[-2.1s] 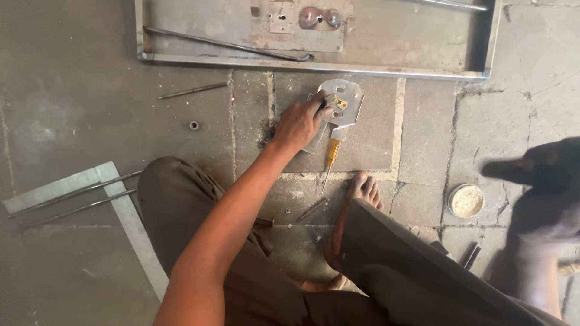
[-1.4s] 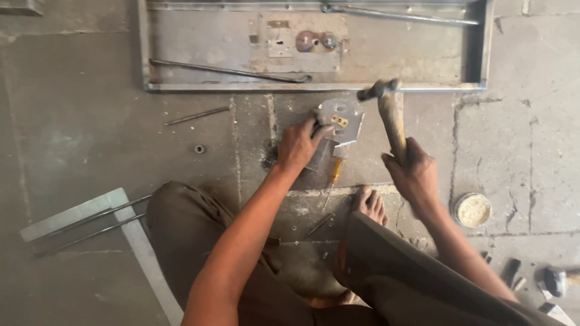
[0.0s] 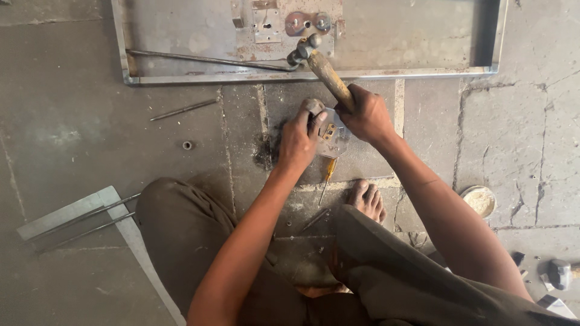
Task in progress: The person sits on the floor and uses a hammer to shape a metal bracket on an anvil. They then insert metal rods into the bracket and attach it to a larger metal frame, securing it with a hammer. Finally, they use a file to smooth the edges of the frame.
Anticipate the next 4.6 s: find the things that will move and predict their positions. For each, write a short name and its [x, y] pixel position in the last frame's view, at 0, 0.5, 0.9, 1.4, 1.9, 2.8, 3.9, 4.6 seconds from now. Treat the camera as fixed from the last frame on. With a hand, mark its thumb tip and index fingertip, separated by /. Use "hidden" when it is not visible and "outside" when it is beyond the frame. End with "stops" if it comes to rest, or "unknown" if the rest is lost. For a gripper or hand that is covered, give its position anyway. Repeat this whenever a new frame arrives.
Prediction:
ball-peen hammer with wooden handle: [332, 81] [492, 50] [565, 182] outside [367, 141] [333, 126] [332, 154] [402, 182]
metal bracket plate with brass fitting: [333, 132] [333, 135] [333, 135] [333, 135] [333, 135] [282, 140] [285, 126] [283, 123]
short steel chisel: [314, 109] [315, 111] [322, 123] [295, 124] [298, 129] [236, 214] stops
left hand: [323, 112]/[321, 107] [327, 112]/[321, 102] [330, 113]/[328, 104] [317, 115]/[311, 105] [323, 117]/[312, 111] [260, 143]/[259, 142] [283, 126]/[262, 112] [280, 122]/[256, 111]
right hand: [337, 108]/[347, 100] [415, 117]/[436, 104] [366, 186]/[375, 174] [579, 192]/[551, 187] [377, 170]/[390, 167] [323, 158]/[337, 150] [344, 175]/[354, 164] [355, 179]/[362, 175]

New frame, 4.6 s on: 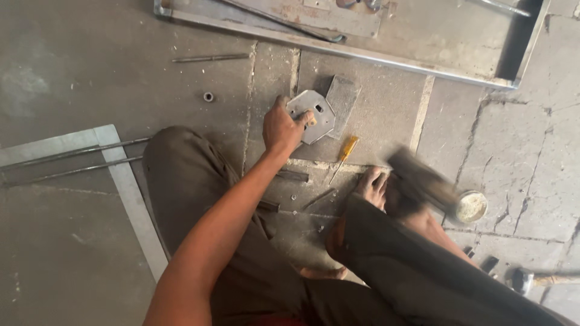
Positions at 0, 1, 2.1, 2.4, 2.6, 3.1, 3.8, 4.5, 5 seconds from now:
ball-peen hammer with wooden handle: [426, 181] [407, 146] outside [375, 125] [565, 150] [363, 126] [408, 151] [405, 128] [445, 113]
metal bracket plate with brass fitting: [311, 116] [313, 101] [315, 105] [318, 110] [316, 108] [315, 107] [289, 115] [344, 79] [347, 80]
rectangular steel anvil block: [342, 101] [342, 101] [342, 101] [342, 101] [342, 101] [342, 101] [346, 107] [361, 116] [361, 116]
left hand: [312, 113]/[288, 100] [323, 121]/[318, 128] [314, 113]/[306, 114] [318, 117]/[309, 115] [315, 117]/[308, 113] [314, 117]/[309, 115] [278, 111]/[275, 105] [336, 73]/[328, 67] [338, 75]/[330, 66]
right hand: [379, 175]/[386, 172] [394, 171]/[405, 175] [462, 136]/[465, 142] [377, 149]/[391, 148] [451, 150]/[441, 149] [371, 152]/[381, 149] [311, 133]/[356, 92] [372, 130]/[377, 119] [440, 150]/[468, 121]

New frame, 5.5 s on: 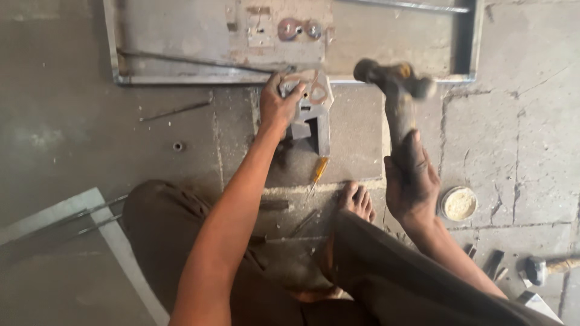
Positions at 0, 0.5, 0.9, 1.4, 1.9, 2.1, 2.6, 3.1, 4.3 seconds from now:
ball-peen hammer with wooden handle: [401, 122] [355, 126] [362, 130] [359, 128] [382, 139] [382, 133] [368, 101] [347, 103] [359, 89]
metal bracket plate with brass fitting: [304, 94] [302, 97] [296, 97] [283, 91] [300, 108] [304, 99] [285, 82] [303, 63] [303, 61]
left hand: [302, 87]/[293, 80] [299, 87]/[288, 80] [291, 88]/[282, 77] [276, 84]/[267, 73] [284, 116]/[284, 92] [288, 103]/[294, 78] [284, 81]/[295, 72] [285, 57]/[246, 42] [293, 74]/[284, 68]
right hand: [374, 156]/[375, 127] [361, 160]/[362, 127] [360, 162]/[371, 128] [344, 159]/[362, 124] [374, 165]/[391, 135] [375, 162]/[393, 131] [365, 141]/[375, 102] [357, 144]/[358, 112] [366, 130]/[365, 98]

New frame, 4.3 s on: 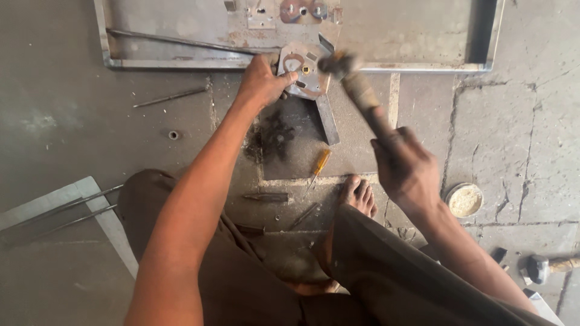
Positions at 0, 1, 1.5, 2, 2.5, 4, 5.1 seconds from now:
ball-peen hammer with wooden handle: [366, 104] [363, 104] [415, 134] stops
metal bracket plate with brass fitting: [305, 70] [306, 66] [290, 140] [275, 151] stops
long metal rod with bent flattened end: [193, 43] [193, 43] [193, 43] [210, 87] [225, 129] [233, 123] [242, 110]
left hand: [297, 77]/[289, 69] [296, 77]/[287, 65] [274, 136]/[273, 126] [223, 9]/outside [296, 118]/[288, 118] [308, 99]/[303, 93] [309, 104]/[305, 99]
right hand: [374, 142]/[374, 109] [371, 145]/[371, 113] [441, 185]/[457, 168] [453, 285]/[459, 282] [363, 204]/[378, 190] [384, 147]/[388, 141] [329, 102]/[328, 83]

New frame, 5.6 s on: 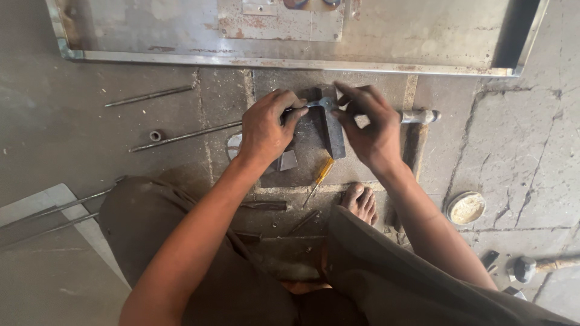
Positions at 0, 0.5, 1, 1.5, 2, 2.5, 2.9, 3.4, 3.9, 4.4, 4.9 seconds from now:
ball-peen hammer with wooden handle: [416, 158] [426, 174] [367, 154] [367, 165] [405, 197] [396, 217] [396, 217] [396, 217] [396, 217] [410, 191] [399, 159]
metal bracket plate with brass fitting: [263, 158] [263, 158] [263, 158] [263, 158] [258, 161] [260, 173] [335, 115] [325, 97] [324, 93] [324, 78] [328, 86]
long metal rod with bent flattened end: [230, 125] [225, 142] [222, 135] [223, 128] [226, 161] stops
left hand: [305, 110]/[298, 107] [313, 116]/[302, 115] [317, 106]/[307, 104] [314, 104]/[307, 99] [243, 156]/[227, 144] [260, 187]/[244, 164] [284, 105]/[286, 85] [310, 103]/[299, 94] [310, 100]/[300, 93] [311, 88]/[303, 81] [317, 95]/[306, 90]
right hand: [333, 112]/[335, 84] [416, 187]/[438, 173] [383, 169]/[389, 140] [380, 167]/[371, 145] [395, 206]/[419, 183] [322, 188]/[327, 163] [358, 127]/[359, 119] [344, 101]/[346, 99] [360, 106]/[383, 72] [402, 207]/[420, 188] [394, 184]/[410, 149]

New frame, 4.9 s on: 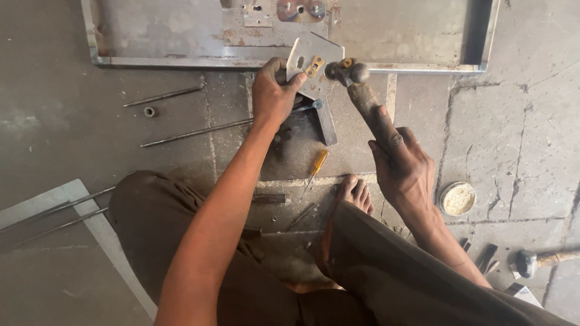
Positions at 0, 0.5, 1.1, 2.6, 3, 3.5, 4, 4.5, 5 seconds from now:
ball-peen hammer with wooden handle: [370, 109] [349, 110] [358, 110] [392, 112] [376, 119] [366, 117] [405, 122] [336, 125] [342, 109]
metal bracket plate with brass fitting: [314, 66] [317, 57] [322, 58] [323, 77] [324, 78] [331, 64] [330, 57] [334, 48] [335, 48]
left hand: [305, 75]/[296, 72] [306, 70]/[295, 67] [308, 74]/[299, 69] [309, 84]/[303, 80] [312, 82]/[303, 78] [316, 70]/[306, 64] [317, 62]/[302, 51] [317, 58]/[305, 52] [318, 56]/[307, 48]
right hand: [374, 146]/[384, 110] [366, 135]/[364, 106] [370, 135]/[370, 116] [389, 149]/[402, 111] [378, 155]/[388, 119] [385, 149]/[388, 124] [393, 156]/[399, 121] [377, 140]/[368, 110] [375, 139]/[368, 108]

